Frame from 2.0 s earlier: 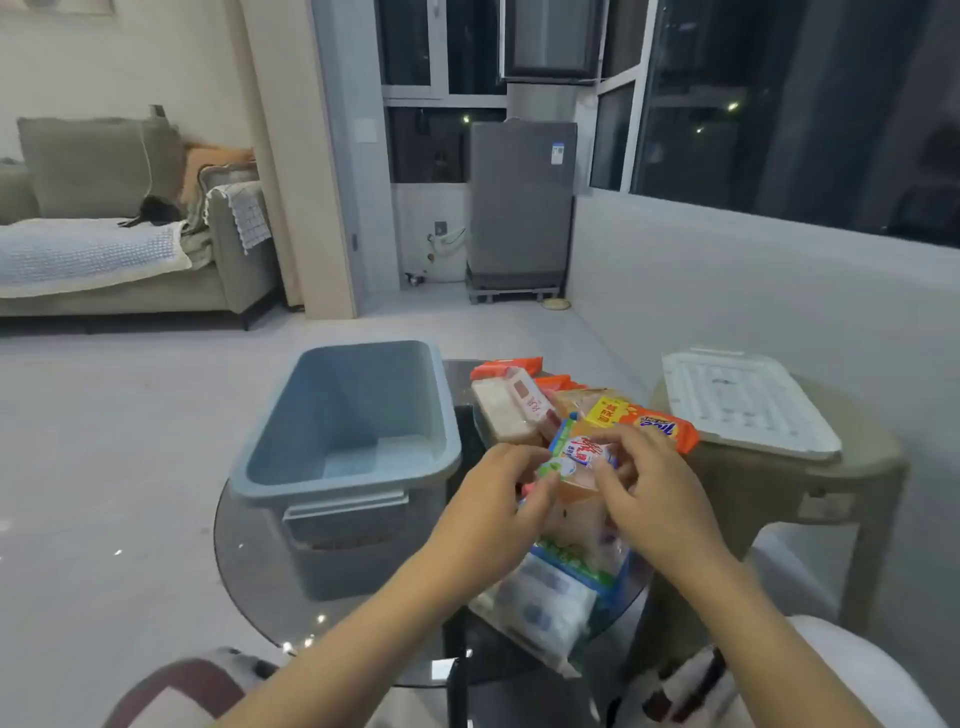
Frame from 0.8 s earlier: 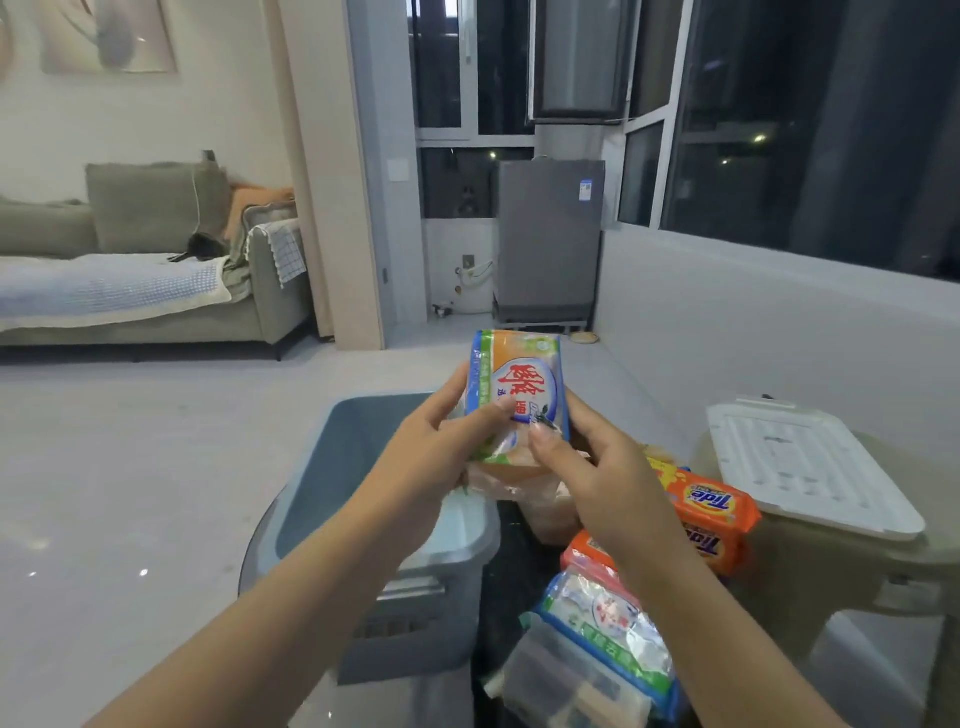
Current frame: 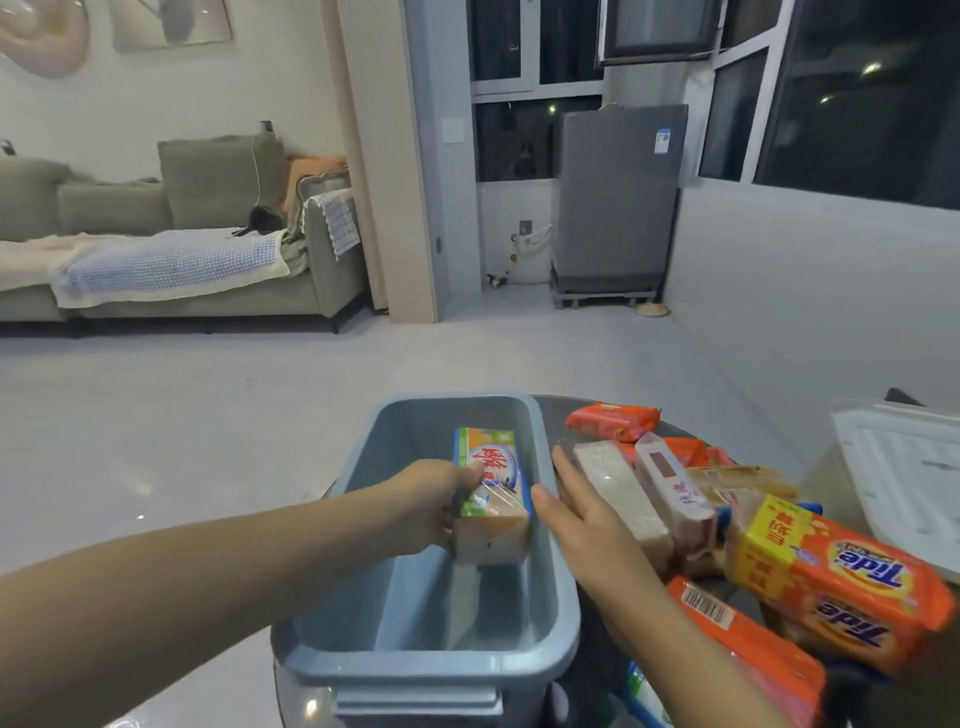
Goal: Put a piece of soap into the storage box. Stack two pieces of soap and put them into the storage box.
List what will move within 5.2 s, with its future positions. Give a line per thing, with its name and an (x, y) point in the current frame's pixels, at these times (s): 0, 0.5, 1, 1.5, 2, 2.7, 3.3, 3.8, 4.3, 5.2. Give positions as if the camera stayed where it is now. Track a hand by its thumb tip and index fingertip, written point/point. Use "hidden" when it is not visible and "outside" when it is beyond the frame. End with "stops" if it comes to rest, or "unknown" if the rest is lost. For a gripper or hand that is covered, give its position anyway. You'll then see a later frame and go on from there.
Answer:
yellow soap twin pack with colorful label: (490, 492) (500, 514) (495, 531) stops
white soap pack with blue print: (674, 492) (674, 492) (674, 492) (665, 466) (662, 432) (771, 626) outside outside outside (410, 439)
white soap pack with green edge: outside outside outside outside outside outside outside outside outside (433, 515)
left hand: (482, 473)/(493, 485) (490, 494)/(503, 505) (497, 414)/(488, 422) (612, 417)/(615, 420) (634, 397)/(633, 399) (746, 568)/(711, 528) outside outside outside/(700, 702) (383, 401)/(400, 438)
right hand: (527, 483)/(540, 438) (526, 490)/(533, 455) (595, 461)/(582, 442) (647, 471)/(666, 473) (679, 425)/(673, 406) (818, 636)/(754, 580) outside outside outside (420, 429)/(418, 433)

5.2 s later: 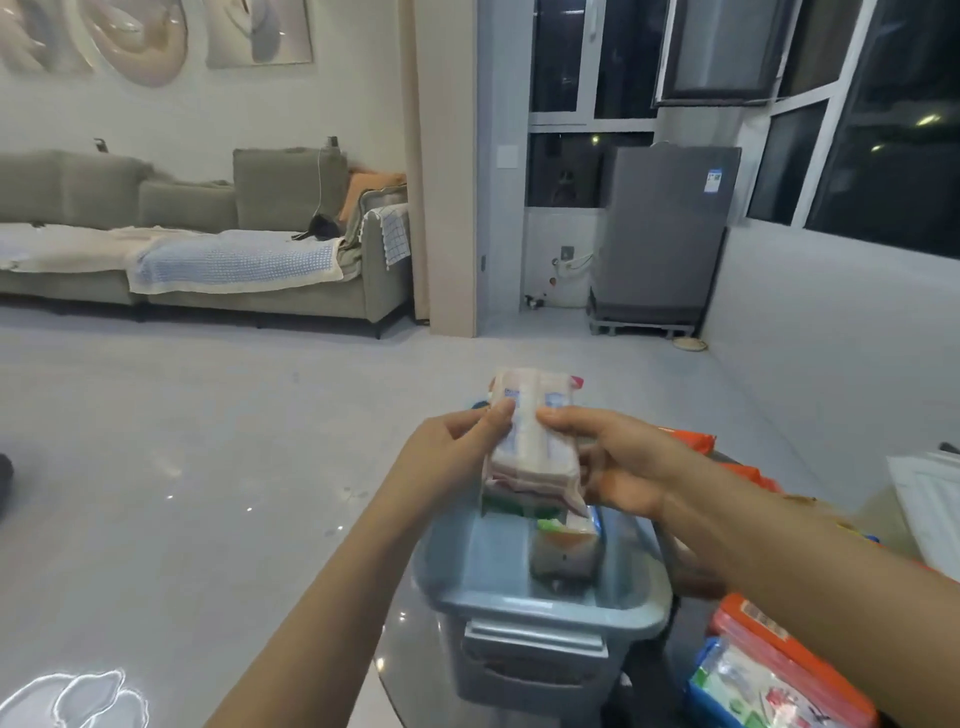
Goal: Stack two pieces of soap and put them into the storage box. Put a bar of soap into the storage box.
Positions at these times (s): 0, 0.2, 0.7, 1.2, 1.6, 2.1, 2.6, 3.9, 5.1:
white soap pack with blue print: (533, 429) (509, 452) (494, 487) (493, 501) stops
white soap pack with green edge: (525, 503) (508, 514) (499, 543) (496, 553) (496, 556) (496, 556) (496, 556) (496, 556) hidden
long white soap in clear wrap: (690, 528) (690, 528) (690, 528) (690, 528) (690, 528) (690, 528) (681, 494) (776, 443) (510, 434)
left hand: (512, 395)/(524, 428) (478, 424)/(478, 409) (461, 459)/(479, 438) (459, 454)/(475, 426) (463, 455)/(470, 446) (602, 440)/(594, 408) (745, 506)/(724, 477) (806, 468)/(767, 423) (495, 431)/(504, 398)
right hand: (532, 424)/(523, 428) (512, 445)/(511, 450) (505, 478)/(489, 471) (494, 478)/(486, 484) (526, 453)/(517, 452) (671, 456)/(645, 445) (745, 517)/(723, 503) (829, 502)/(851, 459) (514, 425)/(516, 371)

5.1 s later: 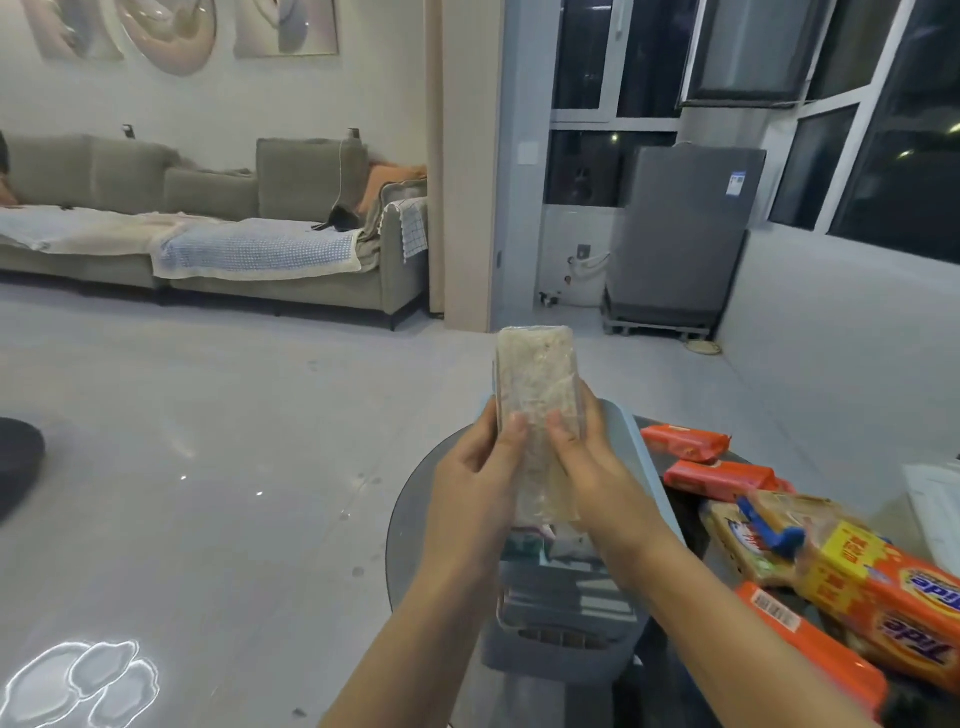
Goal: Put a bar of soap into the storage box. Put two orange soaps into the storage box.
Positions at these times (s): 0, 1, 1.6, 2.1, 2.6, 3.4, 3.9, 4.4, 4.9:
long white soap in clear wrap: (538, 420) (525, 533) (519, 560) (517, 555) (525, 581) (525, 594) (520, 594) (503, 566) (503, 566)
left hand: (529, 415)/(537, 386) (499, 459)/(479, 422) (495, 465)/(478, 426) (494, 473)/(479, 432) (494, 470)/(484, 430) (493, 481)/(483, 439) (491, 478)/(481, 435) (500, 466)/(510, 452) (646, 501)/(650, 457)
right hand: (549, 409)/(548, 360) (504, 493)/(498, 533) (499, 516)/(510, 559) (499, 495)/(513, 517) (499, 513)/(515, 550) (498, 555)/(505, 577) (499, 542)/(521, 567) (522, 495)/(533, 526) (719, 489)/(687, 483)

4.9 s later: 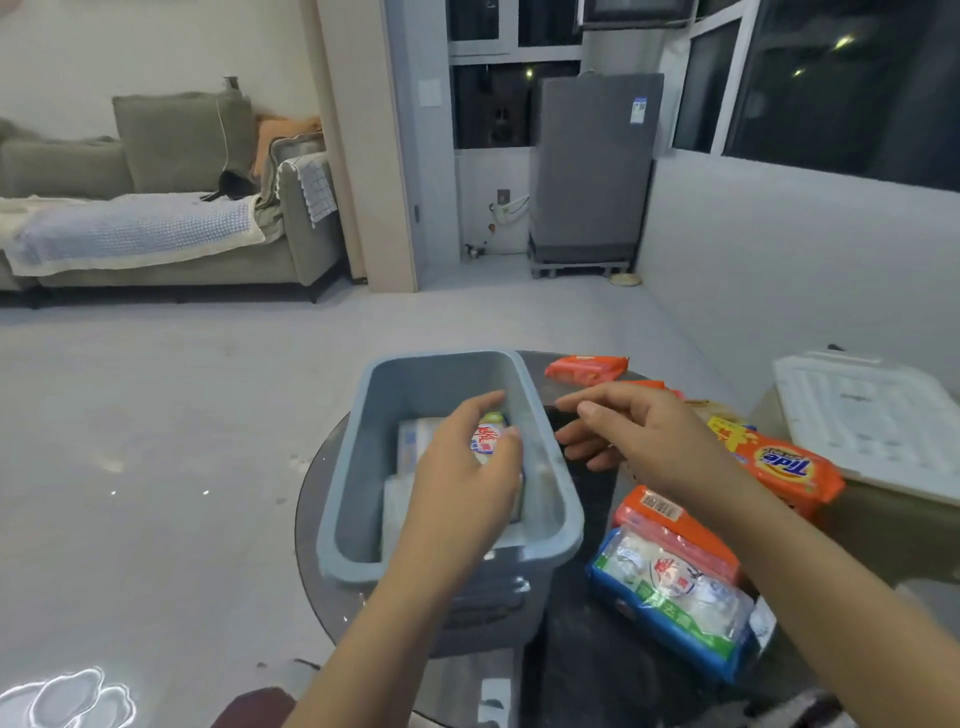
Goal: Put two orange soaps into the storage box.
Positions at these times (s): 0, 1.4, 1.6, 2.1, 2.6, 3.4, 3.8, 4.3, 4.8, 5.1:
orange soap bar: (648, 389) (621, 398) (621, 401) (612, 369) (645, 340) (476, 440) (497, 512) (501, 532) (501, 525) (501, 525)
orange soap bar: (586, 369) (595, 363) (589, 366) (621, 321) (724, 274) (550, 373) (535, 379) (535, 384) (537, 389) (524, 401)
left hand: (512, 428)/(516, 385) (609, 384)/(575, 406) (613, 382)/(571, 402) (601, 362)/(547, 363) (620, 321)/(547, 294) (468, 391)/(451, 386) (490, 485)/(483, 484) (507, 519)/(495, 497) (480, 388)/(501, 416) (504, 368)/(504, 358)
right hand: (583, 405)/(554, 404) (619, 347)/(627, 349) (599, 352)/(610, 372) (636, 319)/(643, 325) (740, 286)/(703, 296) (555, 341)/(556, 346) (545, 355)/(542, 356) (549, 363)/(541, 361) (550, 363)/(545, 365) (536, 376)/(533, 364)

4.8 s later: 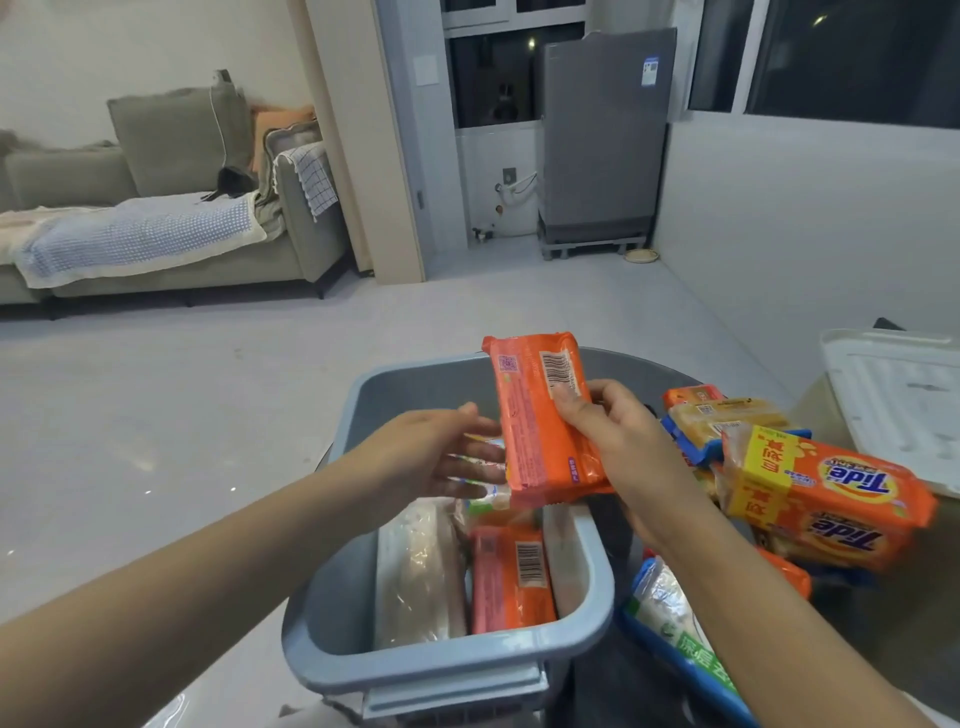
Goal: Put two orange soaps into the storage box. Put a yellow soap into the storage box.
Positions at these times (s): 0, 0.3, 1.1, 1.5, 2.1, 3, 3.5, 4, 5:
orange soap bar: (546, 417) (531, 434) (512, 566) (512, 577) (511, 566) stops
orange and yellow Tide soap pack: (825, 497) (825, 497) (825, 497) (825, 497) (825, 497) (810, 492) (810, 493) (762, 428) (476, 440)
left hand: (480, 408)/(507, 438) (504, 393)/(507, 373) (503, 557)/(492, 521) (505, 570)/(486, 528) (531, 453)/(513, 477) (781, 478)/(765, 468) (754, 459)/(733, 435) (775, 404)/(706, 352) (478, 396)/(470, 401)
right hand: (561, 383)/(556, 380) (544, 401)/(541, 381) (549, 450)/(532, 409) (550, 453)/(531, 410) (562, 473)/(544, 426) (802, 483)/(803, 436) (795, 475)/(808, 421) (838, 400)/(797, 375) (543, 442)/(533, 394)

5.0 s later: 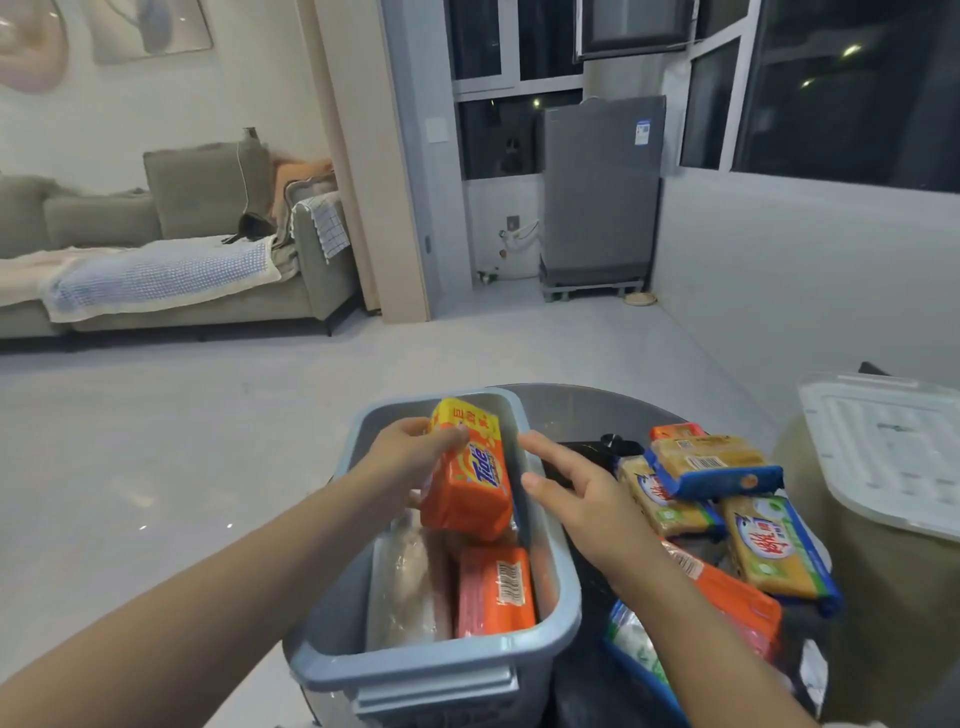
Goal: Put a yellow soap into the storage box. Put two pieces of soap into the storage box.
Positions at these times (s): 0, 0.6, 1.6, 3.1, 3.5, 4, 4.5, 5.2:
orange and yellow Tide soap pack: (466, 470) (493, 482) (496, 453) stops
yellow soap bar with green and blue label: (663, 497) (663, 497) (663, 497) (655, 501) (663, 492) (578, 374) (463, 501) (499, 575)
yellow soap bar with blue edge: (714, 465) (714, 465) (704, 464) (728, 482) (736, 481) (683, 418) (574, 450) (551, 467)
left hand: (470, 428)/(462, 433) (497, 439)/(466, 417) (673, 426)/(655, 414) (659, 484)/(643, 478) (669, 456)/(657, 453) (582, 326)/(558, 324) (458, 441)/(455, 462) (509, 537)/(487, 536)
right hand: (525, 470)/(517, 427) (517, 482)/(513, 426) (736, 466)/(722, 445) (736, 468)/(750, 448) (742, 467)/(757, 448) (693, 416)/(696, 391) (582, 443)/(573, 411) (569, 462)/(557, 425)

